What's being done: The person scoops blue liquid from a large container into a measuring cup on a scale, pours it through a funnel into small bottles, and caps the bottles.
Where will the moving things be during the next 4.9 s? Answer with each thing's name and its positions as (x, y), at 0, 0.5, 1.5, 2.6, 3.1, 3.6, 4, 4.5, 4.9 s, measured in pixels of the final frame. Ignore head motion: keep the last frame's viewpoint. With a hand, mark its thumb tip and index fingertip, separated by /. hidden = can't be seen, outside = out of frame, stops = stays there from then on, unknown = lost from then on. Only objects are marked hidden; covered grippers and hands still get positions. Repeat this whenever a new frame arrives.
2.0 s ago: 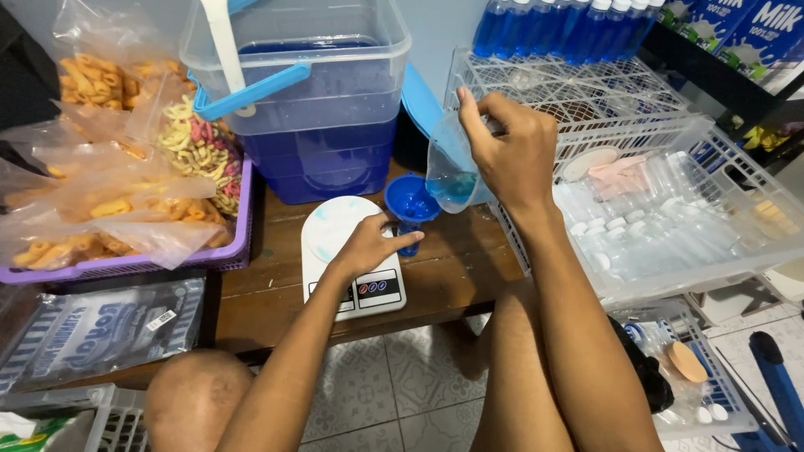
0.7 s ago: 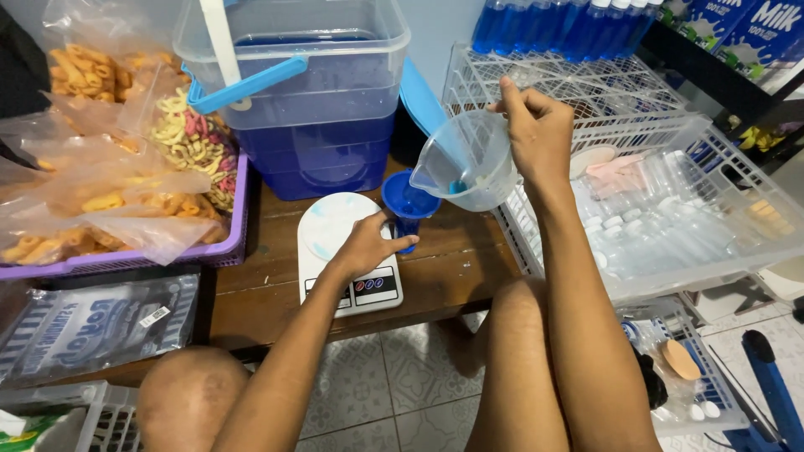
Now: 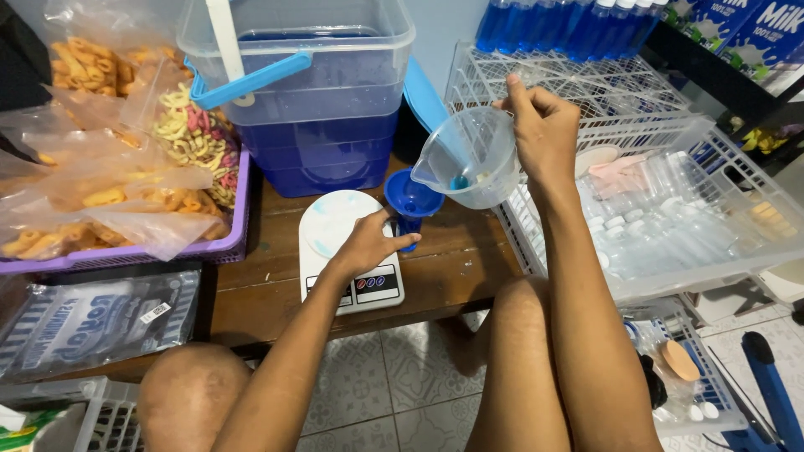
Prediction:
clear measuring cup: (469, 158) (467, 157) (475, 135) (322, 194) (342, 201) stops
blue funnel: (412, 196) (412, 196) (416, 194) (360, 162) (345, 167) (435, 101) (445, 97) stops
small bottle of blue liquid: (408, 235) (408, 234) (409, 236) (362, 227) (352, 231) (320, 214) (298, 218) stops
left hand: (418, 237)/(409, 223) (419, 237)/(410, 221) (419, 241)/(414, 220) (375, 235)/(374, 196) (361, 239)/(361, 201) (333, 223)/(303, 188) (316, 222)/(293, 193) (318, 218)/(298, 194) (319, 218)/(301, 196)
right hand: (510, 76)/(498, 116) (510, 74)/(501, 118) (534, 94)/(513, 110) (379, 168)/(379, 159) (340, 219)/(350, 121) (416, 122)/(442, 78) (427, 112)/(452, 79) (429, 114)/(452, 79) (424, 117)/(446, 83)

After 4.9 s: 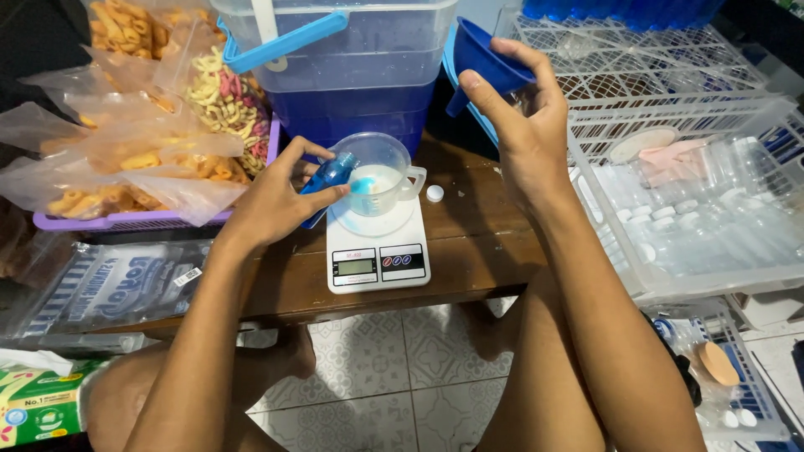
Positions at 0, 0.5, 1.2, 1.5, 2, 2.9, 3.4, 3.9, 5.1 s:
clear measuring cup: (374, 175) (374, 175) (374, 175) (374, 175) (374, 175) (374, 175) (374, 175) (390, 161) (413, 140)
blue funnel: hidden (485, 69) (482, 75) hidden hidden (446, 160) (440, 216) stops
small bottle of blue liquid: (325, 186) (328, 184) (327, 184) (317, 168) (288, 130) (297, 139) (306, 150) (312, 150) (369, 203)
left hand: (349, 189)/(331, 166) (348, 192)/(333, 168) (348, 191)/(333, 167) (331, 170)/(310, 141) (300, 136)/(272, 103) (317, 149)/(281, 108) (327, 160)/(297, 115) (327, 163)/(300, 120) (379, 220)/(365, 186)
right hand: (469, 81)/(495, 45) (466, 82)/(494, 45) (461, 88)/(488, 48) (462, 86)/(489, 45) (452, 99)/(485, 48) (454, 197)/(475, 139) (439, 220)/(438, 144) (427, 145)/(424, 130) (472, 107)/(447, 86)

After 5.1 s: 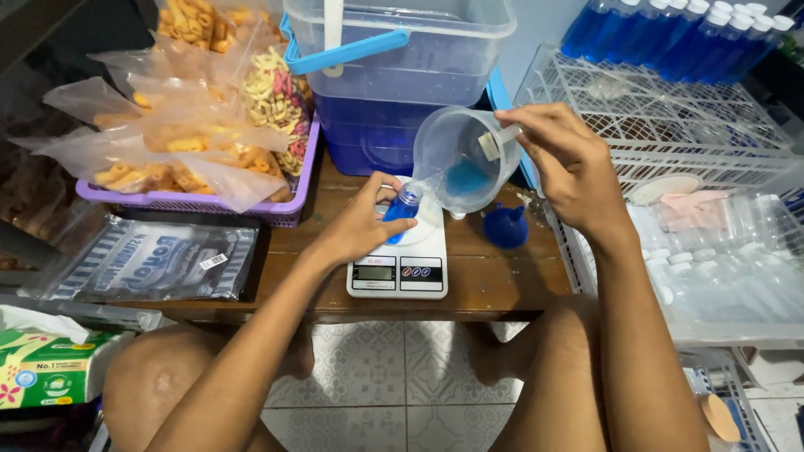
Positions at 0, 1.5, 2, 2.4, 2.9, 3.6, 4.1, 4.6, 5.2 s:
clear measuring cup: (462, 158) (437, 178) (413, 180) (413, 181) (422, 172) (464, 122) (430, 49) outside outside
small bottle of blue liquid: (401, 213) (370, 181) (371, 178) (371, 177) (367, 181) (365, 158) (369, 164) (361, 160) (368, 157)
left hand: (409, 230)/(398, 197) (384, 193)/(370, 156) (386, 195)/(381, 158) (388, 196)/(386, 158) (383, 191)/(371, 152) (379, 167)/(356, 123) (381, 168)/(365, 134) (375, 164)/(357, 132) (382, 161)/(366, 129)
right hand: (522, 135)/(503, 112) (490, 155)/(485, 146) (459, 160)/(453, 154) (460, 159)/(453, 153) (475, 151)/(469, 144) (540, 110)/(537, 104) unknown

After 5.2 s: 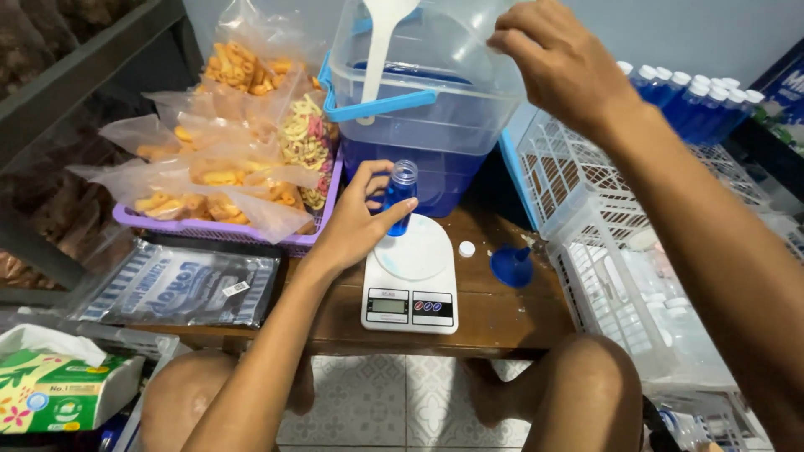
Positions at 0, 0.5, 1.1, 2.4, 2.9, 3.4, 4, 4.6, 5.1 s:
clear measuring cup: (462, 35) (536, 83) (410, 219) (404, 213) stops
small bottle of blue liquid: (400, 198) (401, 197) (386, 186) (486, 217) (511, 232) (526, 240) (528, 239) (514, 225) (507, 227)
white bottle cap: (466, 249) (466, 249) (466, 249) (519, 196) (534, 207) (549, 209) (549, 204) (535, 188) (522, 192)
left hand: (413, 203)/(397, 174) (415, 199)/(399, 169) (396, 189)/(373, 153) (498, 225)/(487, 183) (522, 237)/(517, 197) (539, 246)/(539, 202) (540, 240)/(541, 205) (530, 223)/(525, 182) (523, 226)/(517, 187)
right hand: (509, 44)/(495, 40) (618, 78)/(613, 83) (454, 218)/(456, 207) (521, 205)/(512, 187) (542, 217)/(523, 195) (557, 214)/(547, 199) (554, 211)/(549, 194) (539, 189)/(516, 170) (530, 198)/(513, 174)

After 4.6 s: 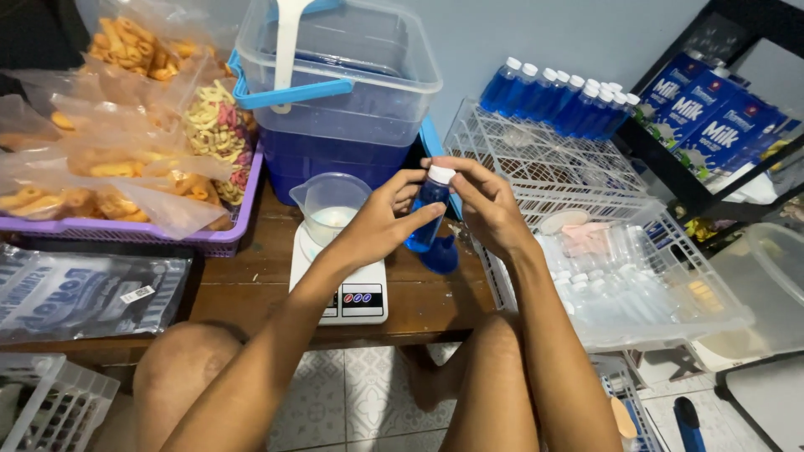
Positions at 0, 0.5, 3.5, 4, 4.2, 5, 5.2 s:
small bottle of blue liquid: (427, 211) (421, 212) (562, 110) stops
white bottle cap: (441, 173) (432, 178) (576, 90) stops
right hand: (445, 174)/(426, 157) (440, 184)/(425, 162) (545, 119)/(588, 118) (547, 121)/(584, 117) (545, 123)/(586, 118) (532, 265)/(551, 243) (538, 274)/(557, 239)

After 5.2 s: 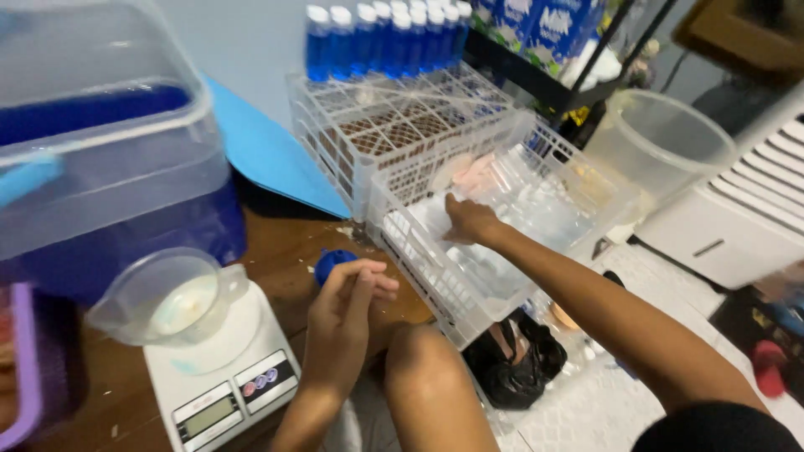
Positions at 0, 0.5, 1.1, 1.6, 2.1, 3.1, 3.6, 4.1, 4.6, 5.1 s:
blue funnel: (333, 265) (333, 265) (333, 265) (333, 265) (333, 265) (309, 258) (311, 246) (302, 268) (299, 260) (299, 260)
small empty clear bottle: hidden (370, 202) (99, 295) (67, 283) (51, 277) (318, 309) (310, 301) (304, 302) (301, 300) (297, 313)
white bottle cap: hidden (407, 168) (163, 231) (238, 215) (283, 307) stops
left hand: (365, 274)/(382, 273) (291, 275)/(285, 236) (125, 325)/(63, 276) (23, 324)/(87, 290) (123, 303)/(51, 253) (338, 321)/(323, 280) (334, 313)/(309, 287) (325, 301)/(304, 290) (326, 304)/(288, 277) (261, 346)/(263, 328)
right hand: (443, 241)/(446, 194) (394, 192)/(403, 161) (154, 217)/(178, 235) (250, 235)/(234, 199) (303, 284)/(294, 251) (289, 258)/(301, 240) (298, 216)/(290, 229) (279, 253)/(269, 255) (283, 213)/(283, 213) (212, 188)/(205, 183)

